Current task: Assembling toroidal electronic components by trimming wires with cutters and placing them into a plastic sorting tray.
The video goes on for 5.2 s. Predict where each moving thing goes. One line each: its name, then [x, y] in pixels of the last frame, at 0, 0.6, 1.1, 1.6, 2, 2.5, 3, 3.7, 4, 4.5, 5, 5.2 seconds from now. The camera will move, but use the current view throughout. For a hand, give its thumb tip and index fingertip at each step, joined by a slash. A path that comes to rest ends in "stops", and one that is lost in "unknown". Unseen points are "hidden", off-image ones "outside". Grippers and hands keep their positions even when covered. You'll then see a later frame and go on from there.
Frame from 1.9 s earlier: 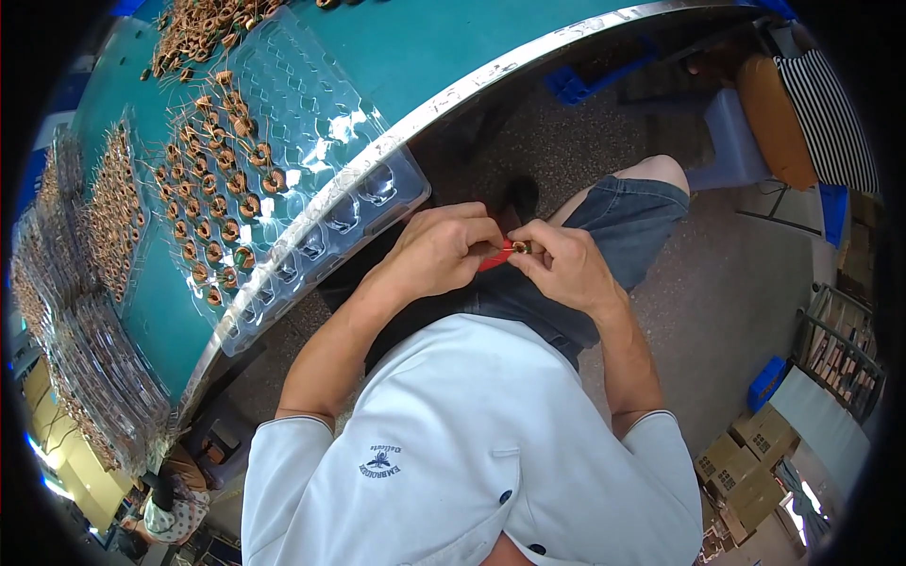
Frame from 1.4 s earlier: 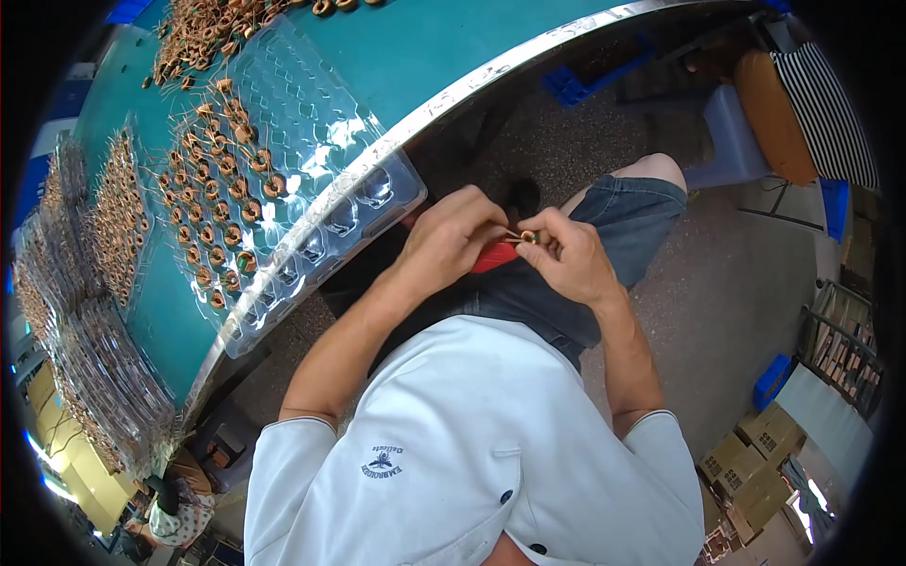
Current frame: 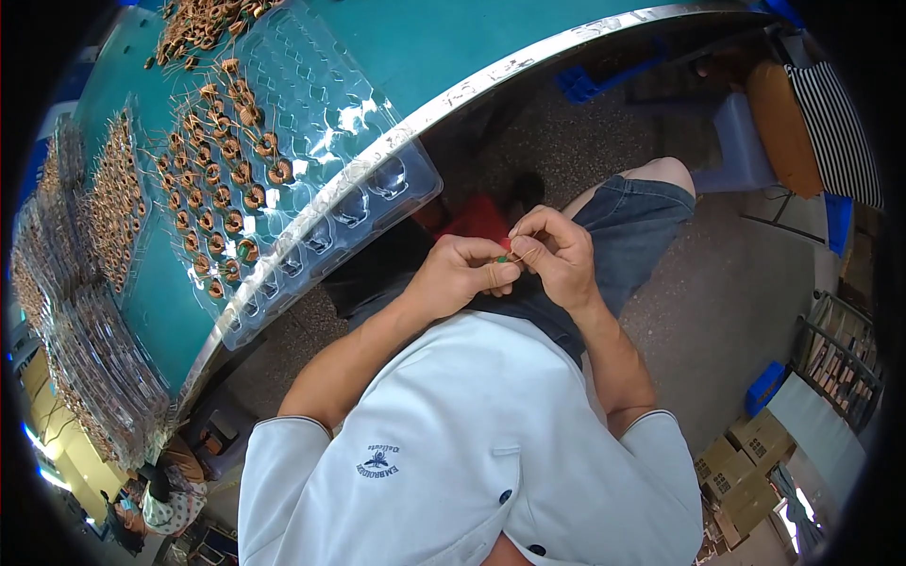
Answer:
copper-wound toroidal coil: [505, 259] [505, 253] [549, 224] [239, 353] [239, 330] [240, 304] stops
copper-wound toroidal coil: hidden hidden hidden outside [566, 6] [651, 112] [571, 246] [590, 229] [571, 237] stops
left hand: [516, 268]/[516, 267] [499, 264]/[507, 269] [542, 236]/[548, 246] [239, 354]/[217, 347] [236, 309]/[233, 310] [412, 356]/[402, 331] [550, 254]/[547, 233] [567, 268]/[568, 207] [553, 246]/[551, 222] [549, 241]/[553, 216] [541, 243]/[550, 227] [544, 238]/[550, 225]
right hand: [517, 238]/[520, 237] [513, 240]/[512, 236] [557, 197]/[560, 195] outside outside [652, 111]/[644, 89] [566, 254]/[570, 232] [582, 237]/[582, 220] [568, 245]/[570, 230] [564, 241]/[564, 218] [556, 250]/[562, 225] [556, 249]/[564, 223]

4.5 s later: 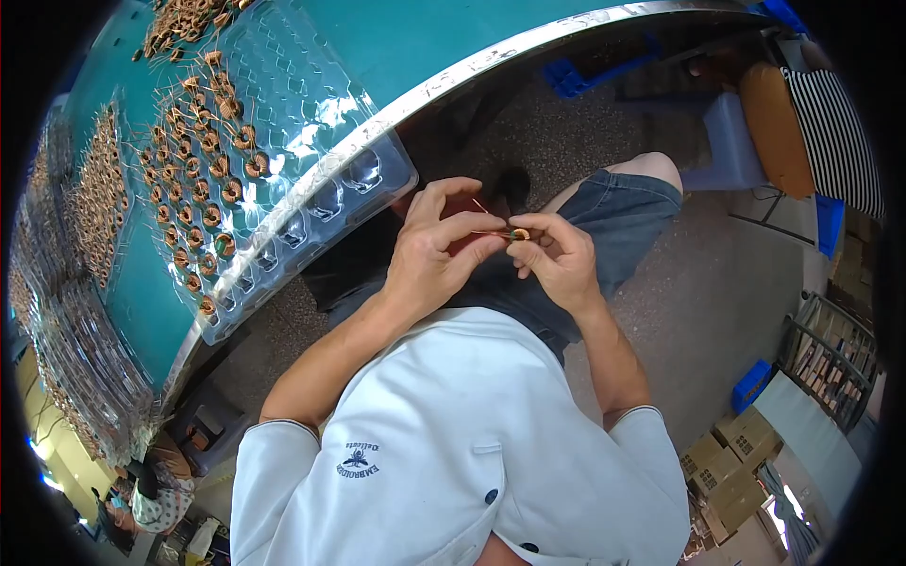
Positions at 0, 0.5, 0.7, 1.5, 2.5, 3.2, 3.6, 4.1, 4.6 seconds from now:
copper-wound toroidal coil: [520, 235] [514, 241] [517, 238] [509, 235] [516, 226] [481, 222] [479, 254] [478, 231] [468, 225]
left hand: [494, 245]/[497, 220] [486, 247]/[495, 232] [490, 243]/[496, 230] [495, 232]/[482, 195] [501, 233]/[488, 203] [488, 229]/[484, 218] [486, 269]/[477, 258] [483, 238]/[474, 233] [453, 259]/[452, 231]
right hand: [511, 246]/[512, 222] [504, 254]/[510, 229] [504, 253]/[512, 227] [499, 242]/[509, 228] [501, 233]/[514, 217] [498, 236]/[499, 216] [483, 237]/[486, 234] [484, 230]/[483, 222] [463, 213]/[464, 207]

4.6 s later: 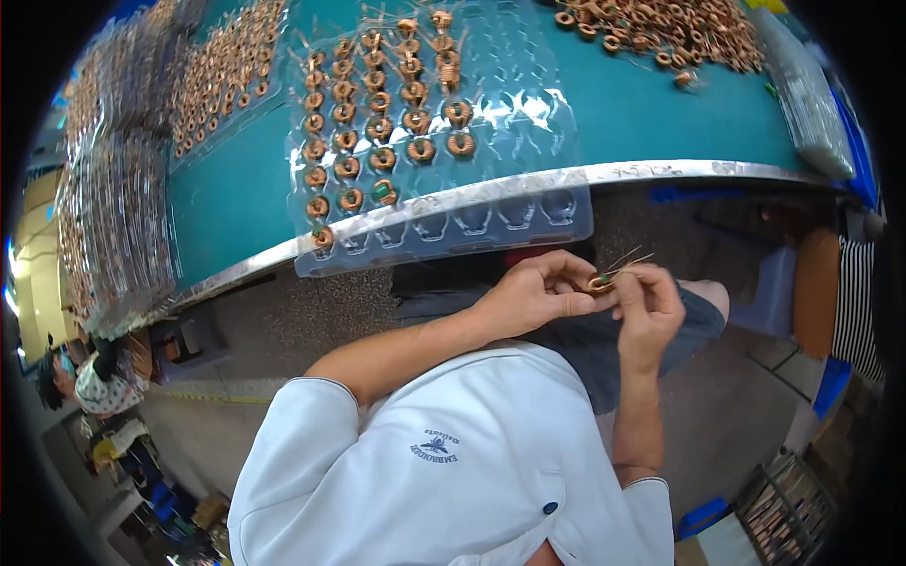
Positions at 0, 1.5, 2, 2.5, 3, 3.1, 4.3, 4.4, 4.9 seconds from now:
copper-wound toroidal coil: [600, 283] [443, 188] stops
copper-wound toroidal coil: hidden [678, 75] [620, 292] [619, 312] [620, 303] [620, 303] [633, 297] [629, 297] [616, 302]
left hand: [589, 306]/[590, 282] [537, 277]/[547, 269] [609, 299]/[614, 274] [597, 302]/[609, 300] [608, 299]/[608, 284] [607, 299]/[610, 287] [613, 302]/[607, 296] stops
right hand: [622, 275]/[623, 271] [682, 48]/[676, 50] [629, 291]/[627, 279] [624, 309]/[622, 300] [629, 301]/[627, 293] [628, 302]/[626, 292] [633, 301]/[639, 290] [627, 301]/[637, 289] [612, 306]/[625, 297]

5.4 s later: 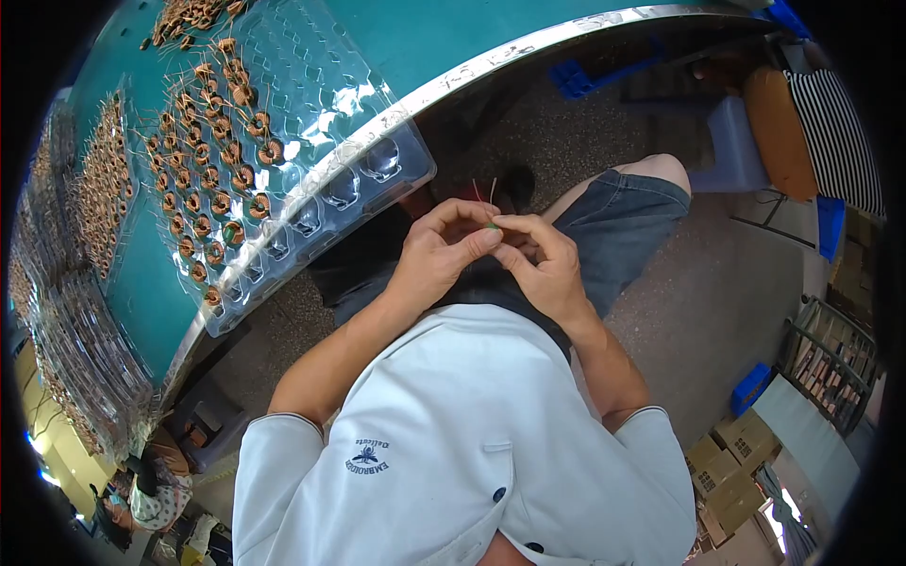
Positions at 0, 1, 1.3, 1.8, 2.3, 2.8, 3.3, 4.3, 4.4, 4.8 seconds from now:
copper-wound toroidal coil: [493, 229] [499, 254] [477, 254] [246, 316] [247, 295] [248, 274] stops
copper-wound toroidal coil: outside outside outside outside outside [604, 133] [536, 231] [548, 213] [542, 219] [526, 227]
left hand: [496, 232]/[491, 217] [493, 269]/[493, 257] [472, 274]/[478, 255] [229, 328]/[215, 332] [233, 286]/[226, 285] [478, 284]/[475, 223] [514, 238]/[516, 243] [513, 220]/[505, 184] [520, 232]/[519, 196] [512, 230]/[509, 224]
right hand: [498, 241]/[501, 222] [505, 232]/[505, 240] [625, 174]/[620, 180] outside outside [611, 130]/[593, 102] [536, 235]/[531, 213] [555, 212]/[547, 202] [562, 212]/[546, 209] [531, 226]/[529, 209]

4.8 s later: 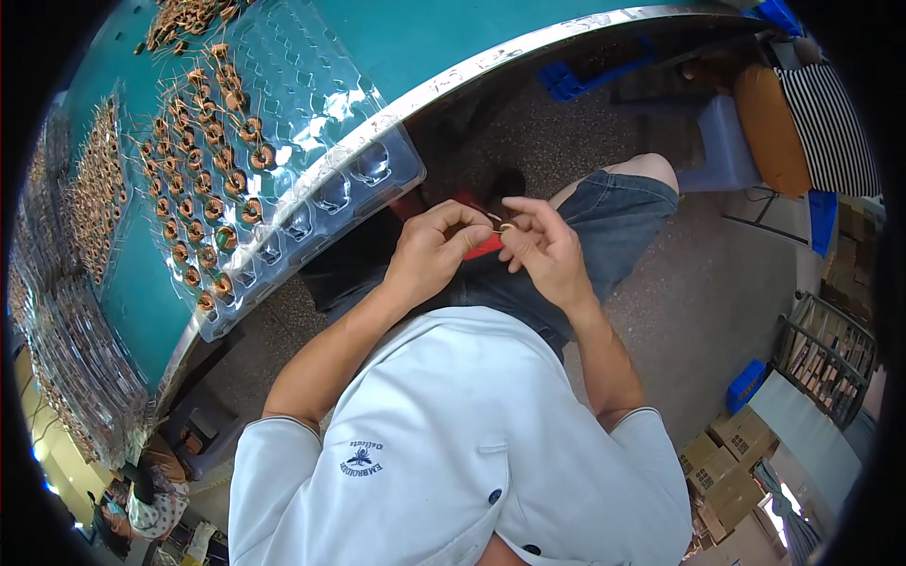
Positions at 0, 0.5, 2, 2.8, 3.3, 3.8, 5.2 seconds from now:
copper-wound toroidal coil: [505, 229] [499, 243] [490, 259] [477, 242] [236, 264] stops
left hand: [485, 233]/[482, 226] [480, 238]/[476, 232] [497, 277]/[489, 264] [471, 258]/[470, 242] [326, 259]/[328, 236] [311, 252]/[315, 239] [468, 232]/[471, 229]
right hand: [506, 228]/[504, 209] [493, 253]/[494, 231] [494, 239]/[498, 237] [480, 242]/[478, 239] [186, 279]/[190, 271] [325, 27]/[339, 3] [501, 243]/[501, 229]

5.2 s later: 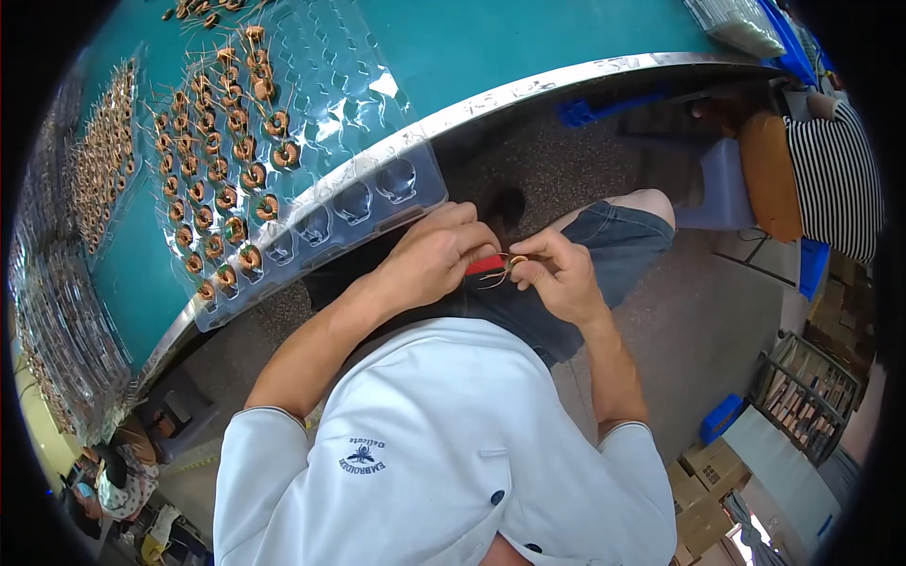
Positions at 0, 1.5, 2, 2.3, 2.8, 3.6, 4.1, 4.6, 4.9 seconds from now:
copper-wound toroidal coil: [518, 263] [513, 250] [511, 244] [485, 250] [493, 263] [470, 238] [277, 244] stops
left hand: [486, 251]/[490, 248] [486, 232]/[483, 233] [501, 239]/[500, 223] [486, 247]/[491, 240] [491, 273]/[488, 268] [436, 262]/[440, 228] [348, 252]/[352, 236] [348, 255]/[351, 242] [387, 258]/[395, 251]
right hand: [515, 264]/[516, 250] [508, 258]/[514, 242] [501, 252]/[516, 235] [496, 268]/[502, 246] [498, 246]/[498, 243] [452, 231]/[451, 225] [247, 225]/[248, 212] outside outside

